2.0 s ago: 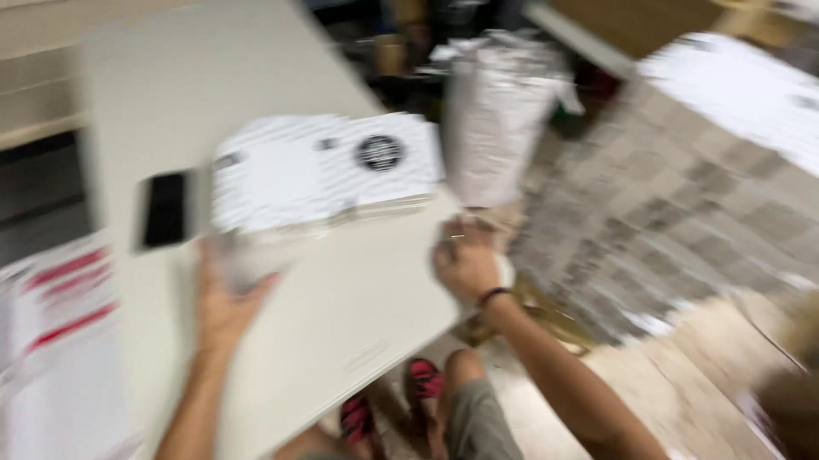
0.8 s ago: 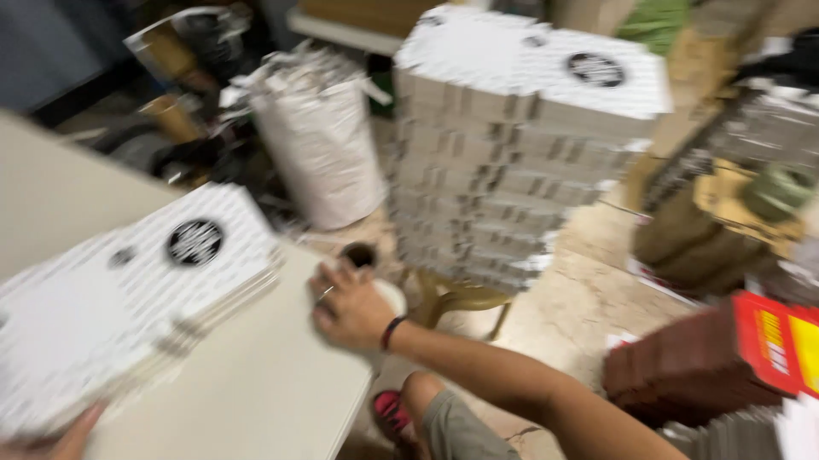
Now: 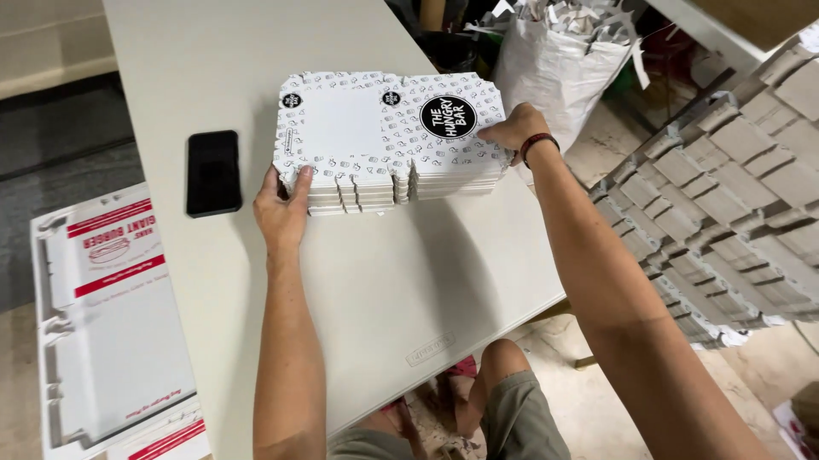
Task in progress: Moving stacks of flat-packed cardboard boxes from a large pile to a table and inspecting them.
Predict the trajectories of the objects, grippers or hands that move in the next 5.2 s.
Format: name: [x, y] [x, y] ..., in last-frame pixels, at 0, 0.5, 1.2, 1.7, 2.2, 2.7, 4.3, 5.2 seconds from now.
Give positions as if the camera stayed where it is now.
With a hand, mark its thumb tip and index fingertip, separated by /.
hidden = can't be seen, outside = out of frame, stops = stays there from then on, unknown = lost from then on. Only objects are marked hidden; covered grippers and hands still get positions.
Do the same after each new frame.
bundle of flat white "The Hungry Bar" boxes: [390, 130] [384, 133] [385, 127] [385, 132] [396, 130] [431, 325] [404, 347] [393, 392]
left hand: [314, 163]/[286, 158] [310, 167]/[280, 162] [309, 163]/[277, 157] [304, 172]/[292, 161] [286, 173]/[263, 156] [357, 396]/[346, 374] unknown
right hand: [471, 140]/[509, 125] [467, 132]/[508, 120] [473, 116]/[497, 118] [479, 117]/[496, 114] [490, 101]/[489, 93] [519, 404]/[504, 383] outside outside

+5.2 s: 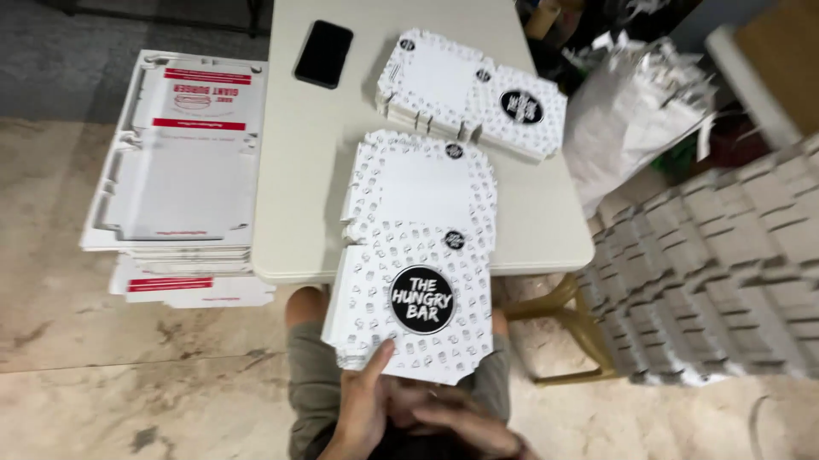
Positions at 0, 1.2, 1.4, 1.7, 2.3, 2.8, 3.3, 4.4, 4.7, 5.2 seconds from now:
bundle of flat white "The Hungry Bar" boxes: [416, 253] [422, 178] [427, 176] [427, 171] [451, 181] [503, 228] [456, 202] [448, 187] [442, 195] [464, 354]
left hand: [393, 352]/[380, 328] [309, 210]/[269, 169] [325, 179]/[291, 134] [333, 172]/[284, 114] [341, 183]/[315, 153] [366, 223]/[342, 176] [350, 197]/[298, 115] [320, 183]/[290, 111] [330, 199]/[307, 158] [376, 376]/[350, 376]
right hand: [417, 421]/[397, 418] [544, 171]/[552, 147] [545, 194]/[560, 165] [545, 190]/[558, 152] [556, 177]/[563, 175] [626, 257]/[660, 213] [563, 199]/[586, 191] [569, 220]/[600, 198] [552, 218]/[583, 203] [563, 344]/[583, 366]

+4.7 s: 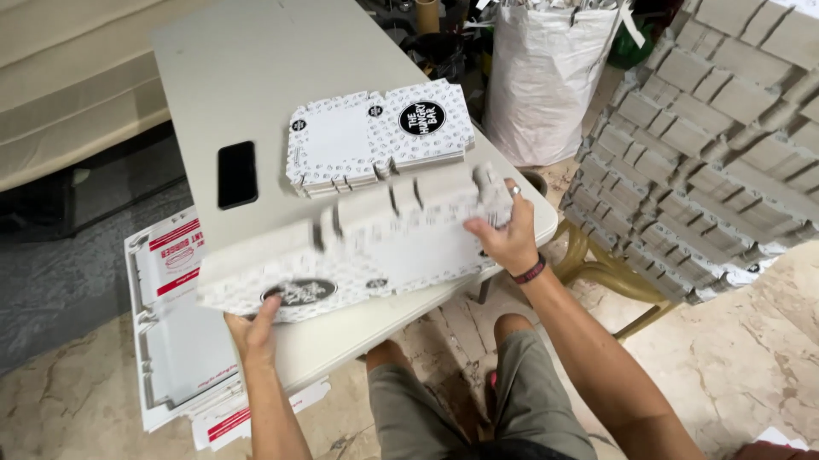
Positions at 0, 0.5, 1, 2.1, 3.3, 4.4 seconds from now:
bundle of flat white "The Hungry Bar" boxes: [365, 249] [458, 383] [449, 407] [467, 456] outside outside
left hand: [277, 302]/[244, 277] [385, 447]/[366, 456] [368, 438]/[369, 431] [379, 399]/[376, 379] [370, 414]/[394, 434] [367, 424]/[381, 449]
right hand: [464, 220]/[488, 189] [546, 326]/[583, 334] [462, 333]/[469, 311] [409, 428]/[459, 393] outside/[539, 459] [549, 459]/[514, 420]

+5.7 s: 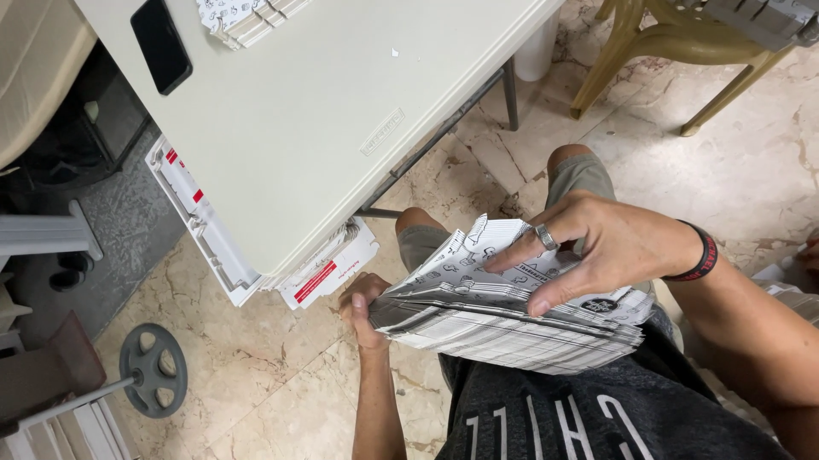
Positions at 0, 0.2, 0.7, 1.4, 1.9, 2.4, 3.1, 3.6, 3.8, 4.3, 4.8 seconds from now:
right hand: [537, 318]/[488, 273] [529, 289]/[484, 253] [531, 333]/[486, 279] [531, 340]/[485, 289] [527, 328]/[481, 279] [517, 294]/[475, 255] [526, 335]/[480, 278] [522, 327]/[479, 272] [509, 286]/[474, 262] [514, 329]/[472, 265] [505, 293]/[471, 249]

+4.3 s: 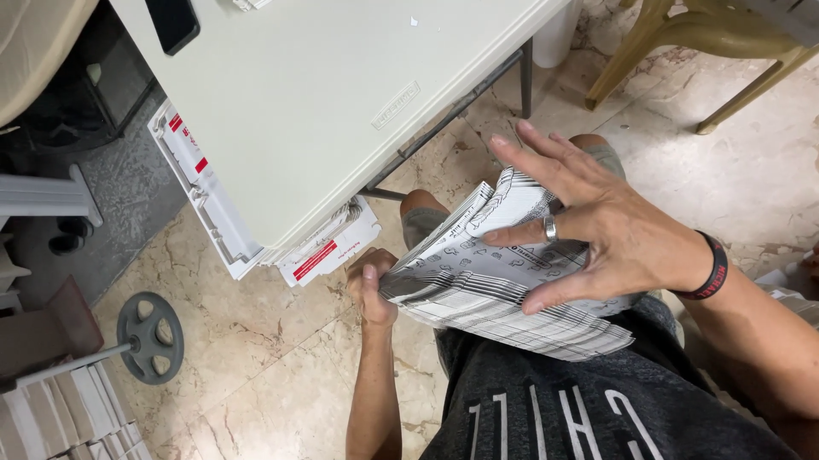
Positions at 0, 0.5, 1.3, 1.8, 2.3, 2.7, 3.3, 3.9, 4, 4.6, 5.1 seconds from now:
left hand: [369, 266]/[388, 288] [369, 269]/[392, 287] [371, 268]/[389, 288] [373, 266]/[390, 288] [374, 269]/[391, 290] [377, 265]/[392, 286] [377, 267]/[393, 288] [377, 265]/[392, 287] [378, 264]/[396, 281] [378, 266]/[393, 288] [379, 256]/[403, 274]
right hand: [529, 312]/[490, 245] [522, 275]/[492, 227] [526, 311]/[490, 250] [518, 290]/[479, 250] [520, 315]/[481, 256] [506, 261]/[477, 252] [518, 314]/[478, 254] [497, 264]/[475, 246] [498, 263]/[475, 257] [511, 313]/[474, 257] [504, 267]/[472, 251]

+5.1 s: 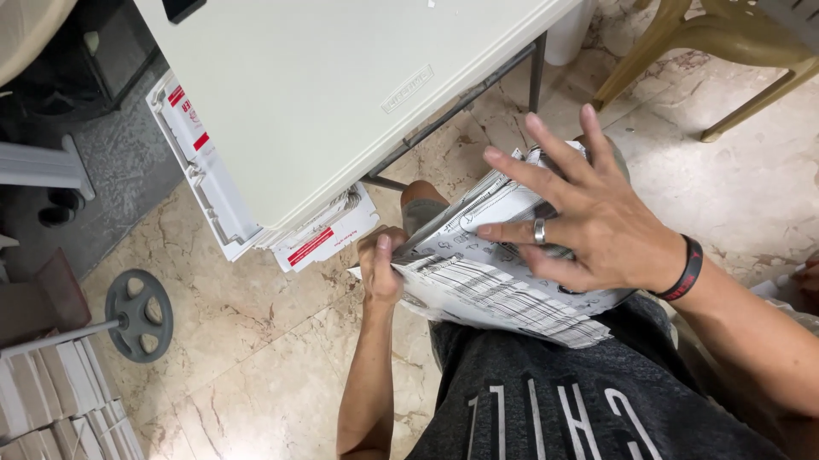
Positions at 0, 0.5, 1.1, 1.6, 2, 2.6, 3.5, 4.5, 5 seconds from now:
right hand: [512, 256]/[481, 238] [512, 288]/[479, 234] [507, 259]/[485, 210] [503, 298]/[477, 237] [506, 291]/[474, 233] [496, 300]/[472, 248] [486, 259]/[461, 233] [484, 267]/[469, 239] [484, 296]/[464, 256]

